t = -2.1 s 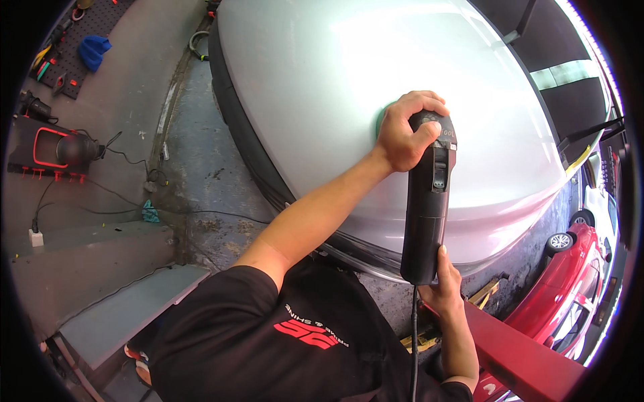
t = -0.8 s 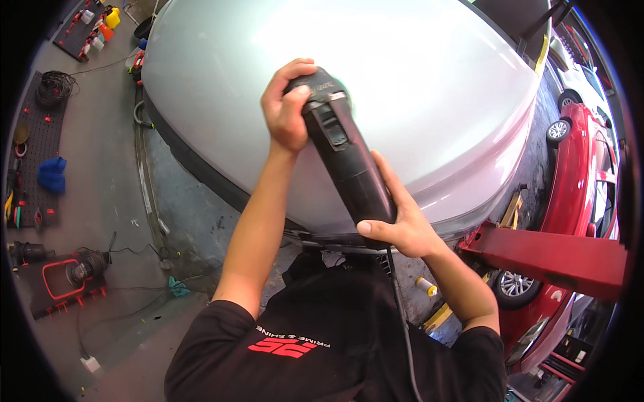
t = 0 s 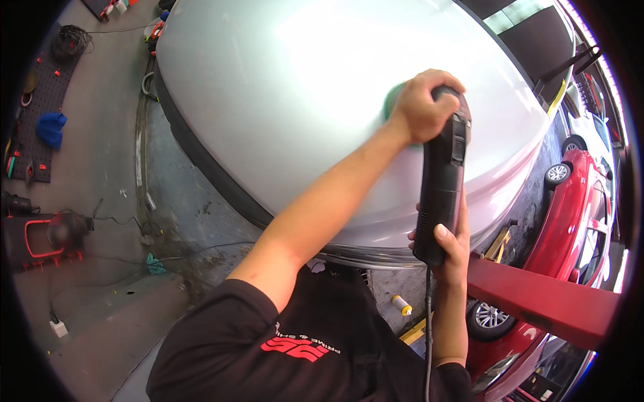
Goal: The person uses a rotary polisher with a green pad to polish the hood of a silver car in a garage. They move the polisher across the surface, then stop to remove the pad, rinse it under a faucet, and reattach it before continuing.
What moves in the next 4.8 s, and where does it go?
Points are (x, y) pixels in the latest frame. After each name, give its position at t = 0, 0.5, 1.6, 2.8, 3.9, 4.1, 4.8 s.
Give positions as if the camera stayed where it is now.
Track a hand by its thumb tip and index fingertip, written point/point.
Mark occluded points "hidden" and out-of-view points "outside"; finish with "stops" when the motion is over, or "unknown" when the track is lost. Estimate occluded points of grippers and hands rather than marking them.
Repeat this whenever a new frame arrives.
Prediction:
black rotary polisher with green pad: (442, 171) (340, 144) (451, 182) (445, 177) (454, 202) (449, 204) (509, 172)
left hand: (449, 98)/(457, 92) (306, 65)/(326, 48) (428, 102)/(436, 85) (417, 100)/(427, 84) (426, 146)/(430, 119) (408, 149)/(411, 117) (505, 112)/(506, 102)
right hand: (436, 227)/(451, 182) (344, 204)/(368, 149) (456, 251)/(464, 212) (466, 249)/(459, 202) (465, 271)/(463, 201) (464, 270)/(461, 202) (523, 222)/(512, 176)

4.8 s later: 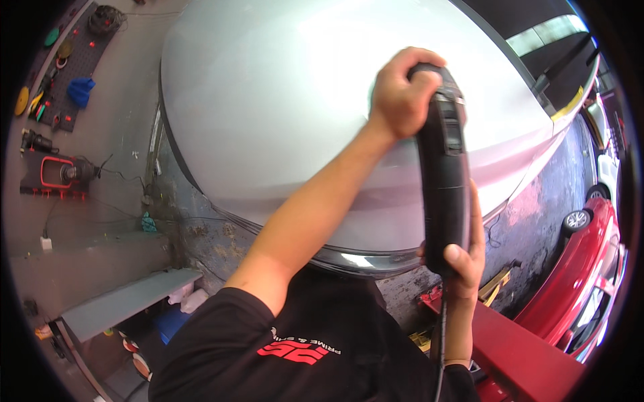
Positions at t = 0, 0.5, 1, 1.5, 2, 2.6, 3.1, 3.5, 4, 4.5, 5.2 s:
black rotary polisher with green pad: (443, 166) (421, 167) (351, 168) (320, 176) (456, 158) (375, 175) (377, 177) (474, 160) (514, 142) (495, 141) (521, 116)
left hand: (431, 76)/(441, 68) (407, 81)/(417, 72) (309, 88)/(331, 64) (272, 101)/(292, 74) (443, 72)/(452, 64) (351, 92)/(366, 73) (315, 100)/(335, 71) (436, 68)/(446, 55) (498, 56)/(499, 51) (470, 50)/(475, 43) (505, 28)/(513, 32)
right hand: (451, 244)/(467, 182) (426, 248)/(448, 185) (359, 259)/(384, 187) (339, 269)/(359, 189) (466, 239)/(465, 170) (380, 258)/(405, 186) (397, 284)/(403, 191) (479, 265)/(481, 179) (532, 212)/(517, 156) (514, 219)/(502, 157) (545, 175)/(531, 130)

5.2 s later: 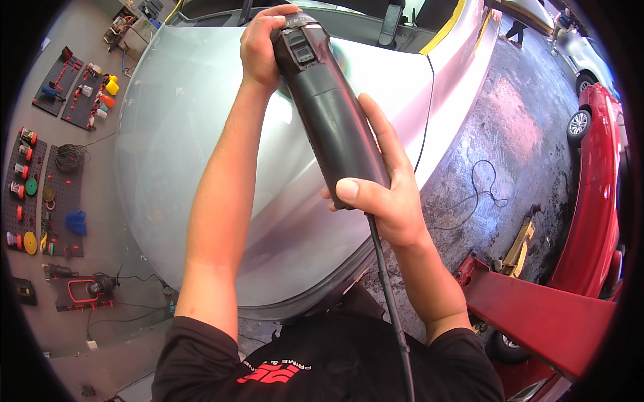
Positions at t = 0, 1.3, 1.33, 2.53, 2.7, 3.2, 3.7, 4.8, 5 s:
black rotary polisher with green pad: (327, 106) (329, 148) (323, 148) (360, 129) (359, 124) (306, 173) (409, 107) (237, 243) (241, 235)
left hand: (268, 20)/(290, 8) (276, 41)/(302, 26) (267, 47)/(294, 30) (300, 24)/(329, 10) (299, 22)/(327, 9) (243, 75)/(274, 52) (370, 8)/(381, 1) (184, 192)/(191, 161) (189, 186)/(191, 160)
right hand: (337, 187)/(358, 108) (334, 250)/(364, 155) (325, 256)/(357, 158) (367, 234)/(393, 139) (367, 227)/(390, 137) (319, 282)/(350, 175) (425, 194)/(439, 117) (245, 291)/(263, 217) (217, 238)/(239, 187)

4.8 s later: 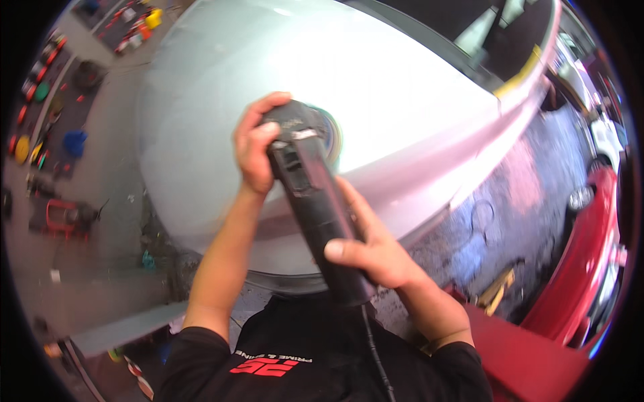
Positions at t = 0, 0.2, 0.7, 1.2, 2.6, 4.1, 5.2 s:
black rotary polisher with green pad: (316, 196) (319, 190) (241, 225) (120, 250) (107, 131) (119, 87) (88, 90)
top half of cut black polish bottle: hidden hidden hidden hidden hidden (52, 83) (96, 110)
cup-like bottom half of cut polish bottle: hidden hidden hidden hidden hidden (63, 91) (90, 120)
left hand: (272, 125)/(288, 98) (279, 121)/(289, 97) (211, 167)/(217, 147) (140, 282)/(152, 267) unknown
right hand: (327, 246)/(339, 180) (307, 183)/(322, 144) (216, 238)/(227, 185) (106, 266)/(114, 240) (102, 130)/(113, 132) (123, 78)/(120, 85) (88, 81)/(89, 86)

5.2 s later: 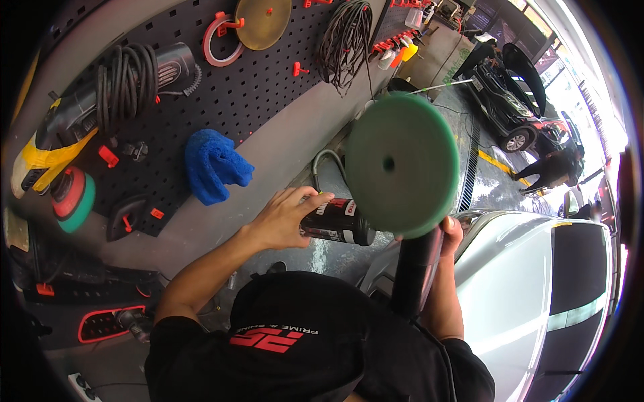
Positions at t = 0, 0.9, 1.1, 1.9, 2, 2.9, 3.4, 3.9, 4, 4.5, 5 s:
black rotary polisher with green pad: (415, 216) (393, 210) (393, 199) (391, 211) (390, 211) (389, 213) (392, 210) (409, 207) (423, 195) (446, 180) (456, 186)
top half of cut black polish bottle: (342, 221) (347, 241) (350, 235) (352, 252) (351, 252) (353, 255) (353, 253) (361, 252) (378, 245) (384, 206) (385, 201)
cup-like bottom half of cut polish bottle: (306, 218) (310, 241) (315, 242) (311, 257) (309, 258) (306, 261) (305, 262) (302, 263) (299, 255) (294, 242) (280, 232)
left hand: (307, 236)/(330, 196) (313, 253)/(328, 215) (319, 257)/(328, 219) (319, 278)/(320, 248) (318, 277)/(320, 247) (317, 276)/(320, 250) (316, 276)/(309, 255) (303, 276)/(301, 251) (301, 274)/(297, 245) (303, 269)/(281, 215) (300, 266)/(273, 189)
right hand: (453, 221)/(414, 192) (420, 215)/(388, 197) (419, 206)/(389, 193) (415, 213)/(384, 202) (413, 211)/(382, 201) (418, 209)/(386, 207) (417, 209)/(388, 199) (433, 210)/(407, 196) (448, 202)/(419, 190) (474, 194)/(447, 169) (477, 202)/(452, 175)

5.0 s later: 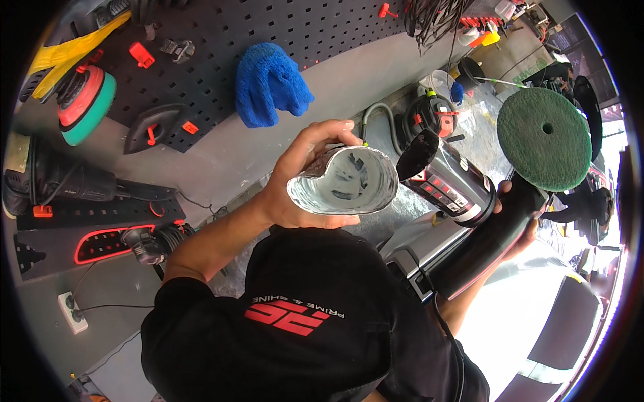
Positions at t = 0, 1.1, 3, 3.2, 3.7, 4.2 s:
black rotary polisher with green pad: (521, 196) (499, 187) (450, 202) (438, 226) (371, 369) outside
top half of cut black polish bottle: (450, 180) (434, 67) hidden hidden hidden hidden
cup-like bottom half of cut polish bottle: (342, 181) (334, 115) hidden (318, 80) (338, 359) outside
left hand: (351, 225)/(351, 128) (343, 187)/(360, 62) unknown
right hand: (534, 222)/(522, 183) (512, 217)/(503, 180) (483, 220)/(456, 186) (465, 241)/(439, 209) (381, 387)/(381, 358) outside

